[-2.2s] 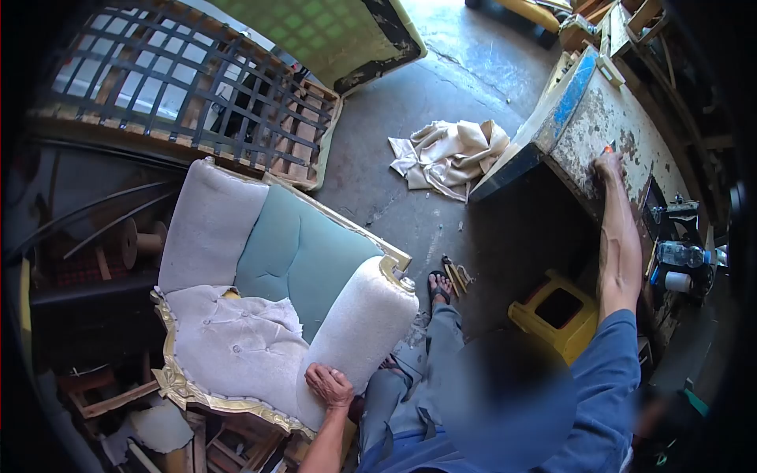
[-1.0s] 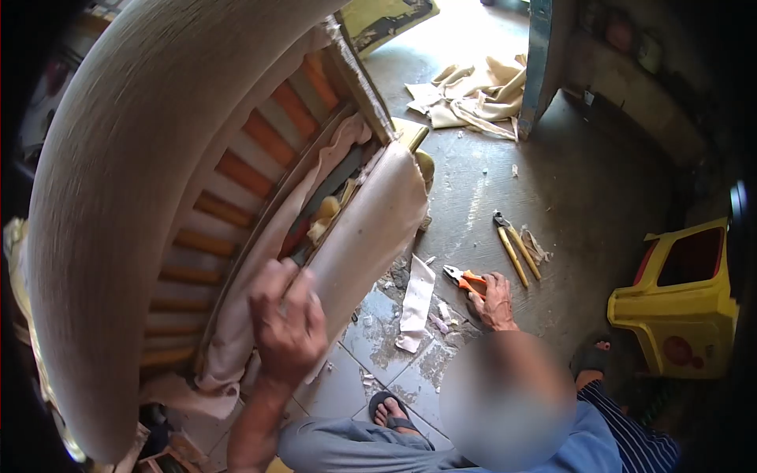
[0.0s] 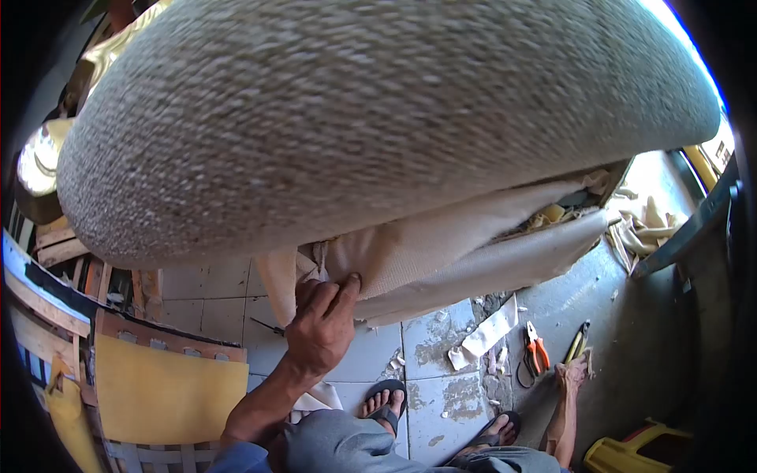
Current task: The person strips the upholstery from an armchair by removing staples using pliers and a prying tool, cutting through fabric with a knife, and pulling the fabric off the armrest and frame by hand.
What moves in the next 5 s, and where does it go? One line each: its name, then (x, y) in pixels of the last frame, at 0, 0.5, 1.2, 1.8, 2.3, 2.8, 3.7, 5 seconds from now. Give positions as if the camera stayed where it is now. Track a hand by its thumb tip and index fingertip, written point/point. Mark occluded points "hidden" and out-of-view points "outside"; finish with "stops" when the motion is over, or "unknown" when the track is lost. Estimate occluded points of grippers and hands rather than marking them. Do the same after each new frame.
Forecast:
long yellow-handled pincers: (577, 346) (513, 319) (369, 310) (407, 270) (415, 398) (460, 386) (356, 325) (505, 451)
long cream fabric strip: (426, 242) (398, 246) (382, 246) (379, 261) (377, 271) (382, 248) (382, 248) (495, 313)
left hand: (343, 299)/(359, 277) (325, 307)/(335, 284) (333, 306)/(342, 294) (354, 295)/(355, 278) (310, 194)/(263, 163) (332, 291)/(296, 256) (240, 266)/(234, 254) (77, 88)/(112, 84)
right hand: (565, 360)/(584, 349) (494, 344)/(503, 334) (349, 319)/(364, 281) (408, 273)/(402, 254) (412, 386)/(415, 369) (440, 406)/(454, 359) (330, 318)/(342, 307) outside/(496, 444)

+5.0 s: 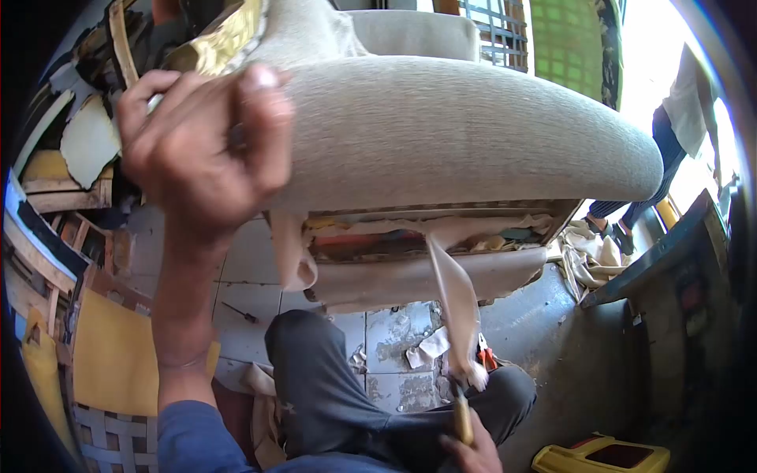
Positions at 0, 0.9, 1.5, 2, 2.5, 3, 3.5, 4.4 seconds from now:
long yellow-handled pincers: (462, 420) (508, 363) (530, 328) (540, 300) (536, 323) (531, 271) (564, 283) (529, 282)
long cream fabric strip: (455, 302) (547, 461) (487, 396) stops
left hand: (266, 70)/(278, 80) (240, 128)/(246, 107) (512, 242)/(528, 233) (511, 243)/(534, 235) (621, 241)/(630, 221) (646, 164)/(632, 148) (653, 158)/(644, 139) (650, 158)/(641, 152)
right hand: (443, 444)/(454, 415) outside (521, 333)/(525, 311) (529, 299)/(535, 293) (530, 273)/(528, 290) (515, 273)/(512, 279) (557, 274)/(554, 274) (521, 289)/(527, 287)

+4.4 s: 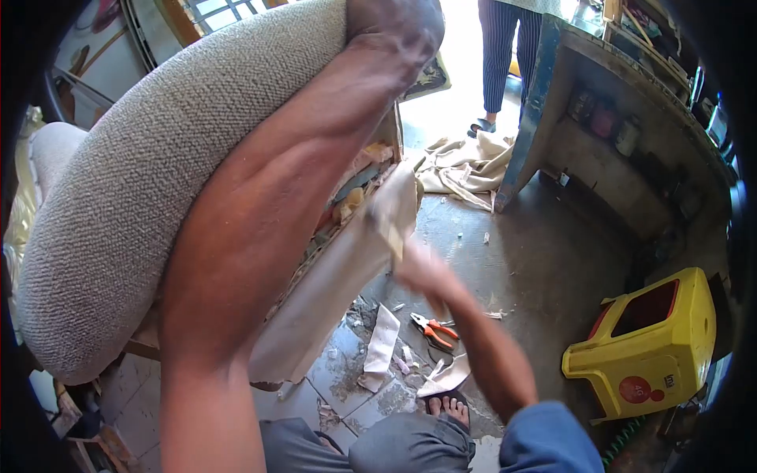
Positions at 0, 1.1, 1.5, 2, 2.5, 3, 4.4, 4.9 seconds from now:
long yellow-handled pincers: (400, 251) (397, 253) (442, 265) (421, 246) (402, 229) hidden (415, 308) (372, 208)
left hand: (422, 19)/(406, 23) (418, 25)/(401, 13) (428, 21)/outside (419, 33)/(391, 4) (425, 23)/outside (424, 11)/outside (392, 34)/(367, 7) (424, 22)/outside
right hand: (395, 265)/(402, 256) (381, 262)/(391, 262) (426, 272)/(427, 242) (415, 182)/(409, 155) (410, 242)/(412, 226) (404, 214)/(396, 177) (411, 319)/(408, 279) (369, 225)/(371, 187)

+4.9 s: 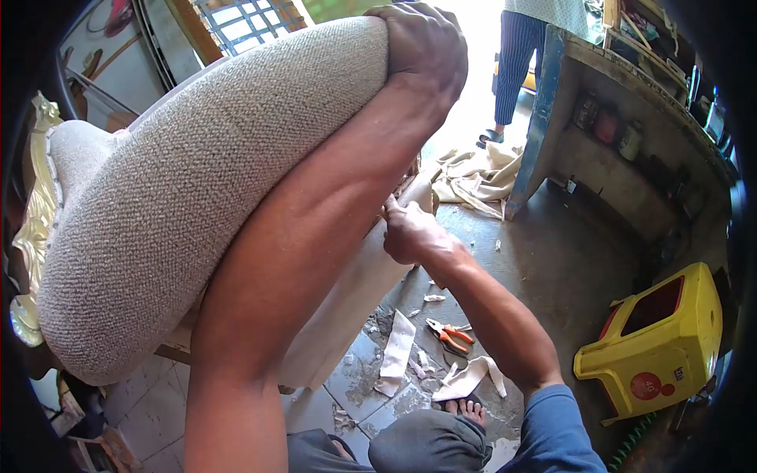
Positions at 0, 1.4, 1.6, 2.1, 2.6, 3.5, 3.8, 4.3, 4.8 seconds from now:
long yellow-handled pincers: (394, 213) (397, 250) (391, 278) (399, 223) (414, 283) (409, 266) (376, 267) (408, 260) (376, 234)
left hand: (444, 39)/(416, 9) (444, 41)/(420, 21) (442, 38)/(417, 15) (433, 42)/(413, 13) (441, 34)/(413, 5) (430, 45)/(415, 26) (435, 48)/(422, 27) (445, 53)/(419, 20) (441, 82)/(423, 45)
right hand: (391, 228)/(392, 193) (382, 237)/(389, 234) (382, 294)/(382, 291) (404, 245)/(408, 200) (381, 247)/(383, 215) (361, 223)/(373, 228) (364, 252)/(369, 264) (389, 261)/(396, 232) (379, 251)/(377, 212)

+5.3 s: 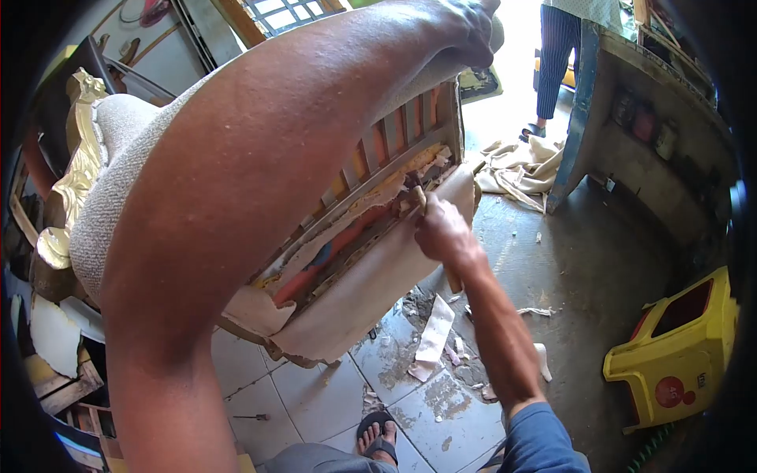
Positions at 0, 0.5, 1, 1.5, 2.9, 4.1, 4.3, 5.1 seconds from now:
long yellow-handled pincers: (431, 225) (426, 262) (417, 224) (419, 230) (320, 335) (291, 336) (294, 308) (448, 386)
left hand: (488, 53)/(469, 22) (477, 42)/(461, 35) (473, 37)/(478, 10) (479, 38)/(478, 21) (246, 317)/(237, 320) (238, 334)/(239, 318) (240, 336)/(241, 320) (261, 342)/(248, 331)
right hand: (424, 222)/(428, 208) (411, 256)/(416, 230) (419, 247)/(425, 194) (418, 239)/(424, 225) (301, 336)/(307, 313) (277, 341)/(294, 335) (302, 302)/(298, 288) (432, 385)/(436, 374)

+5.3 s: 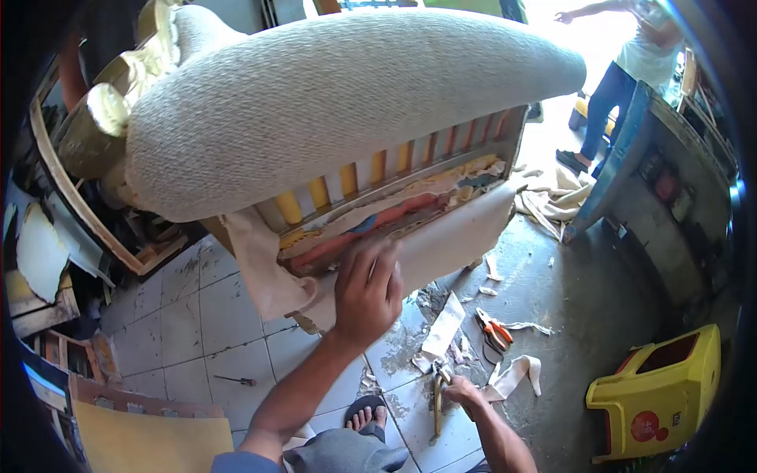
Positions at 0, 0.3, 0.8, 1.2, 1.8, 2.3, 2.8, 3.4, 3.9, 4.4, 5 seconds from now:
long yellow-handled pincers: (441, 396) (440, 385) (475, 236) (475, 235) (446, 272) (460, 219) (448, 252) (442, 225) (444, 311) (463, 248) (474, 303)
left hand: (391, 261)/(395, 240) (409, 206)/(420, 190) (424, 206)/(422, 195) (429, 206)/(422, 198) (428, 213)/(421, 214) (428, 219)/(424, 215) (426, 223)/(423, 221) (420, 229)/(413, 229) (415, 237)/(411, 233) (413, 236)/(404, 243) (410, 244)/(400, 239)
right hand: (445, 386)/(447, 383) (434, 378)/(435, 364) (454, 229)/(458, 215) (454, 225)/(464, 202) (432, 266)/(433, 263) (461, 233)/(466, 214) (440, 253)/(449, 245) (448, 244)/(451, 198) (445, 327)/(445, 289) (432, 243)/(431, 203) (465, 303)/(469, 268)

